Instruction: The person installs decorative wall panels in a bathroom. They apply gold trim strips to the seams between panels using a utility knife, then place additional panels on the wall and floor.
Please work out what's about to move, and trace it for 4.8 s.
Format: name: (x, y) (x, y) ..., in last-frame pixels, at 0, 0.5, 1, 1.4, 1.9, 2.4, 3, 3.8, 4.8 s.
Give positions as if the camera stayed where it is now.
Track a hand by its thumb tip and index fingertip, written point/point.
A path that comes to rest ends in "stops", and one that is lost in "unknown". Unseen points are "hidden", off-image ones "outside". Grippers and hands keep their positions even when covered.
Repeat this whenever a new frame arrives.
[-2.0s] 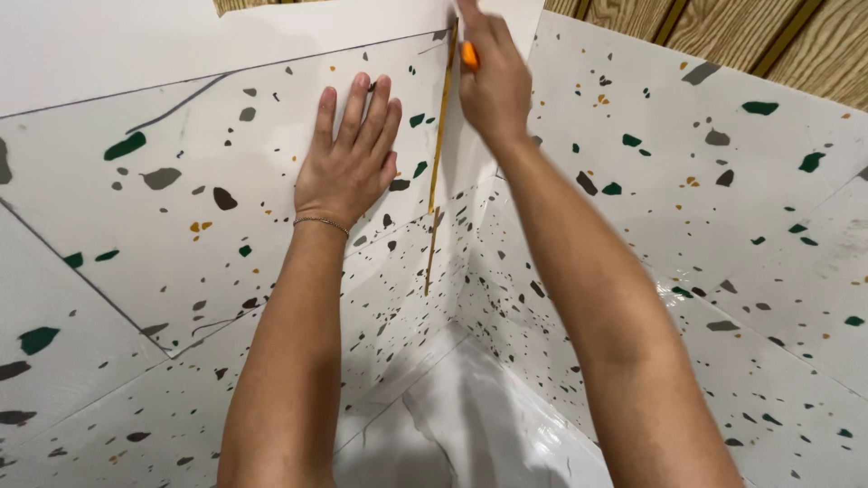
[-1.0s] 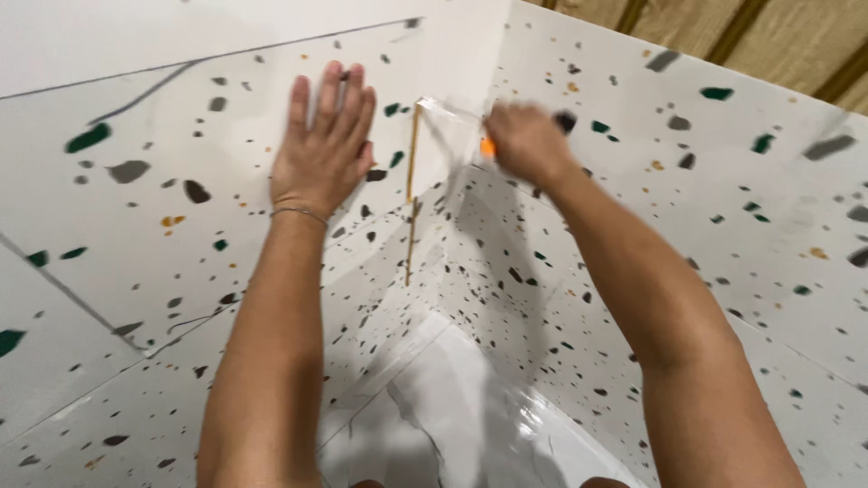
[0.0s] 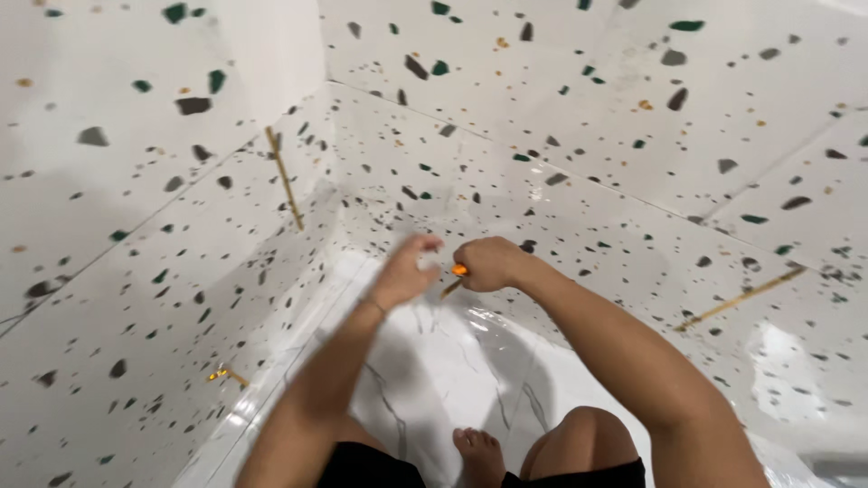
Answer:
orange and black utility knife: (465, 270) (492, 284) (508, 253) (506, 256) (517, 252) (543, 256) (511, 260) (508, 260) (486, 233)
gold trim strip: (452, 286) (443, 322) (446, 215) (462, 161) (509, 142) (514, 157) (460, 154) hidden (461, 156)
left hand: (433, 263)/(435, 240) (477, 287)/(480, 275) (458, 166)/(459, 165) (464, 138)/(462, 139) (538, 95)/(533, 95) (537, 108)/(534, 109) (463, 133)/(462, 138) (465, 133)/(462, 136) (459, 158)/(449, 159)
right hand: (469, 283)/(471, 272) (488, 292)/(491, 279) (490, 254)/(491, 245) (490, 255)/(490, 249) (505, 253)/(505, 247) (525, 255)/(527, 249) (495, 260)/(496, 257) (494, 260)/(496, 256) (470, 219)/(467, 221)

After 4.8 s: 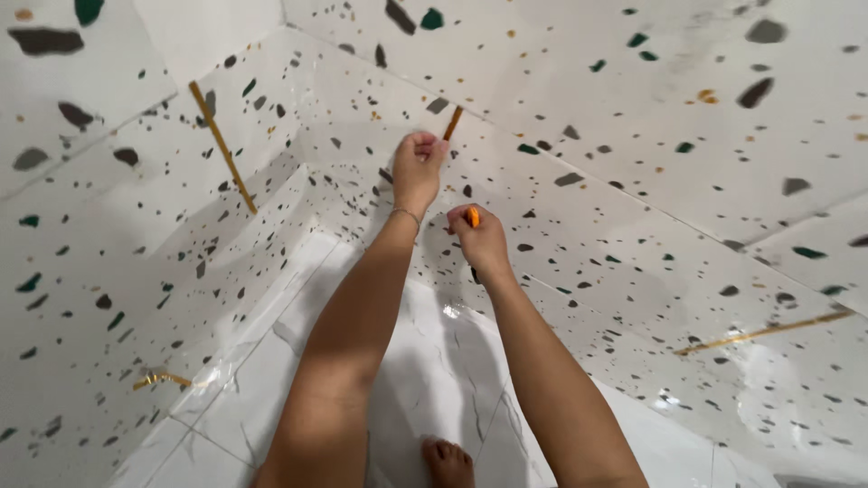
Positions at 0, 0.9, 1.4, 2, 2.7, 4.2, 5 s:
orange and black utility knife: (473, 230) (474, 208) (473, 204) (472, 205) (472, 204) (476, 212) (480, 216)
left hand: (446, 137)/(434, 135) (435, 137)/(432, 146) (438, 134)/(436, 135) (440, 136)/(439, 135) (445, 134)/(439, 137) (438, 163)/(420, 169) (428, 185)/(421, 187)
right hand: (455, 214)/(451, 215) (456, 187)/(453, 189) (456, 184)/(453, 184) (455, 184)/(451, 185) (454, 185)/(451, 187) (457, 193)/(455, 195) (459, 198)/(457, 199)

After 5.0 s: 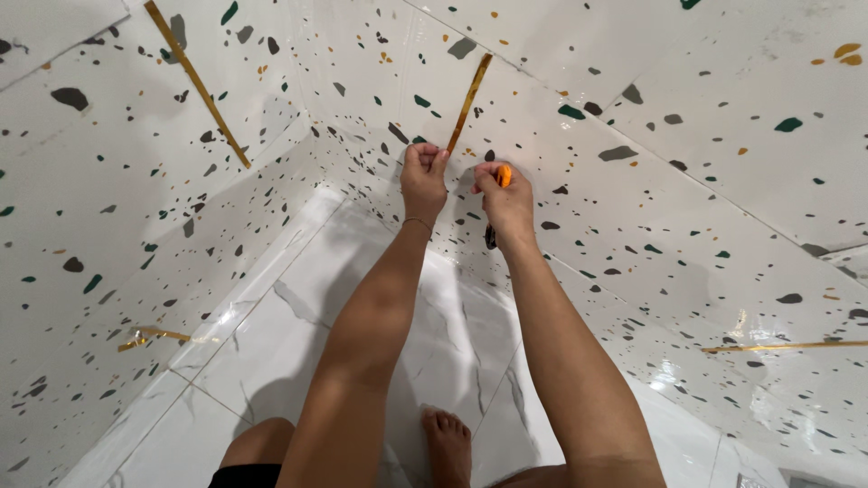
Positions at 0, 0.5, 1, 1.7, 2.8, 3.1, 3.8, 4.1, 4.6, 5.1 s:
orange and black utility knife: (500, 194) (502, 195) (501, 196) (505, 195) (386, 226) (431, 229) (300, 292) (287, 278) (186, 301) (223, 269)
gold trim strip: (467, 106) (464, 112) (464, 116) hidden hidden hidden hidden hidden (456, 138) (456, 138)
terrazzo panel with foil backing: hidden hidden hidden hidden (134, 449) (134, 449) (193, 290) (188, 346) (80, 441) (72, 437)
left hand: (445, 150)/(437, 152) (440, 171)/(430, 172) (437, 181)/(416, 182) (493, 67)/(493, 64) (262, 262)/(272, 254) (217, 198)/(225, 188) (85, 238)/(63, 222) (200, 362)/(176, 308) (41, 482)/(1, 428) outside
right hand: (479, 171)/(476, 172) (478, 173)/(476, 175) (477, 177)/(474, 177) (482, 173)/(478, 173) (347, 228)/(348, 227) (403, 230)/(401, 225) (273, 267)/(276, 265) (242, 263)/(245, 269) (116, 295)/(108, 294) (166, 262)/(173, 263)

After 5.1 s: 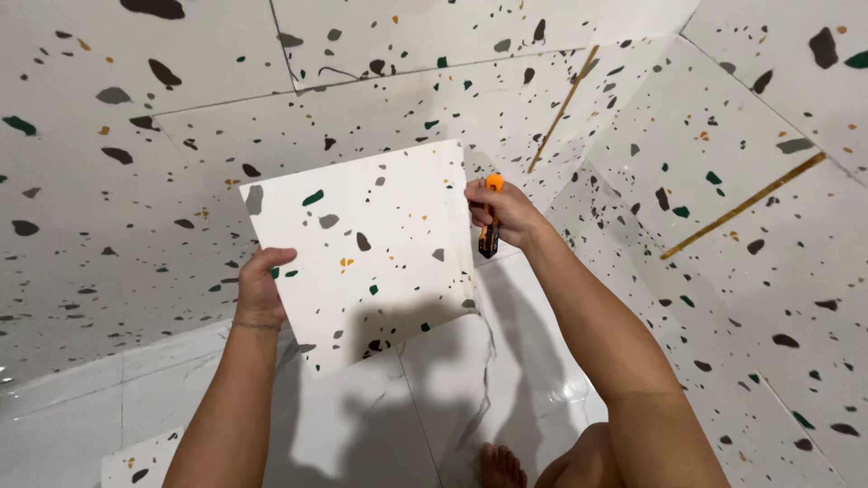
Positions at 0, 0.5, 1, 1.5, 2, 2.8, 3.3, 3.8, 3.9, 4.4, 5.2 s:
orange and black utility knife: (491, 216) (484, 202) (487, 227) (635, 271) (787, 460) outside outside outside outside outside outside
terrazzo panel with foil backing: (366, 253) (393, 260) (415, 255) (528, 279) (634, 255) outside outside outside outside outside outside
left hand: (289, 252)/(303, 235) (307, 248)/(308, 232) (352, 241)/(311, 204) (504, 259)/(482, 257) (597, 219)/(595, 214) (790, 378)/(800, 379) (864, 400)/(859, 387) (822, 464)/(859, 396) (812, 477)/(843, 414) outside outside
right hand: (467, 190)/(466, 195) (463, 194)/(460, 197) (458, 222)/(459, 224) (598, 244)/(586, 236) (770, 405)/(768, 396) outside outside outside outside outside outside

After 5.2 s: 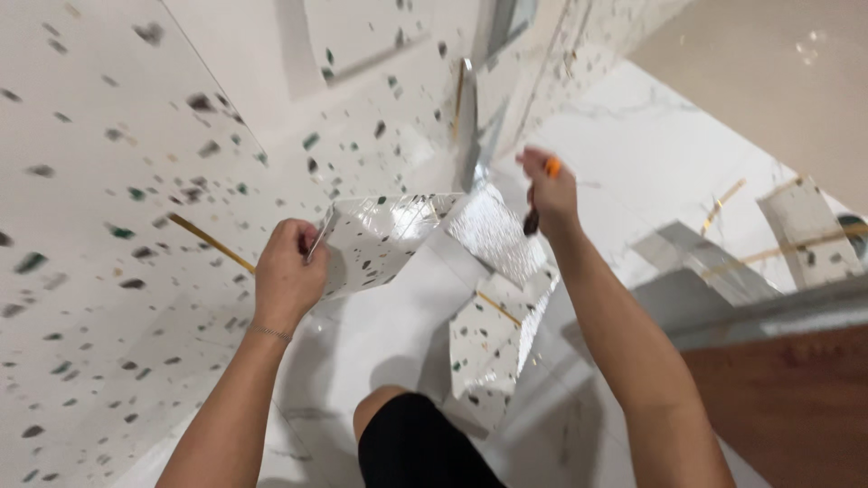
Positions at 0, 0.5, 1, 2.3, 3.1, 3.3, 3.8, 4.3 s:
orange and black utility knife: (542, 194) (479, 219) (749, 281) hidden hidden hidden hidden hidden
terrazzo panel with foil backing: (380, 240) (363, 229) (650, 191) hidden hidden hidden hidden hidden
left hand: (321, 245)/(311, 240) (322, 234)/(316, 228) (591, 193)/(573, 147) unknown
right hand: (527, 161)/(524, 151) (464, 189)/(461, 179) (726, 231)/(736, 197) unknown

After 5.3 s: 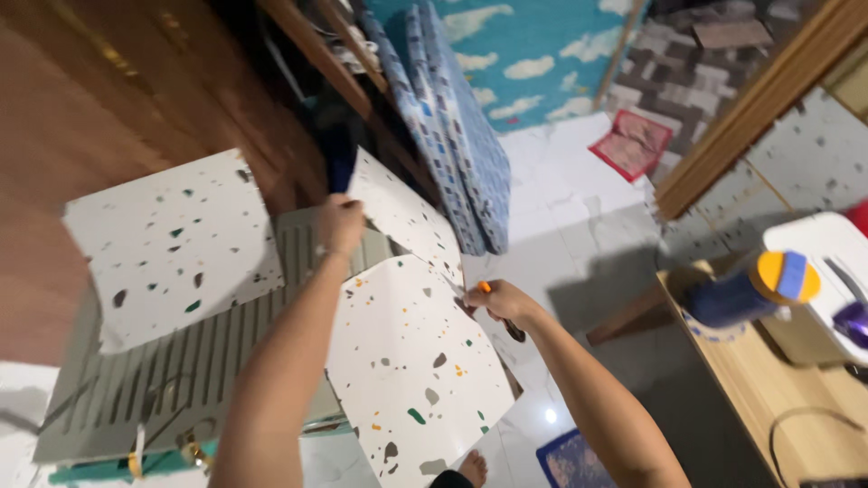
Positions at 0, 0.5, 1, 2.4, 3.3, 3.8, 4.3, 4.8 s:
orange and black utility knife: (499, 309) (488, 269) (76, 440) outside outside outside outside outside
terrazzo panel with gray backing: (404, 213) (406, 140) (4, 259) outside outside outside outside outside
white terrazzo panel: (414, 363) (447, 347) (166, 425) outside outside outside outside outside
left hand: (359, 202)/(354, 204) (378, 112)/(368, 109) outside outside outside outside outside outside
right hand: (468, 299)/(469, 307) (471, 288)/(477, 282) (66, 443)/(80, 435) outside outside outside outside outside

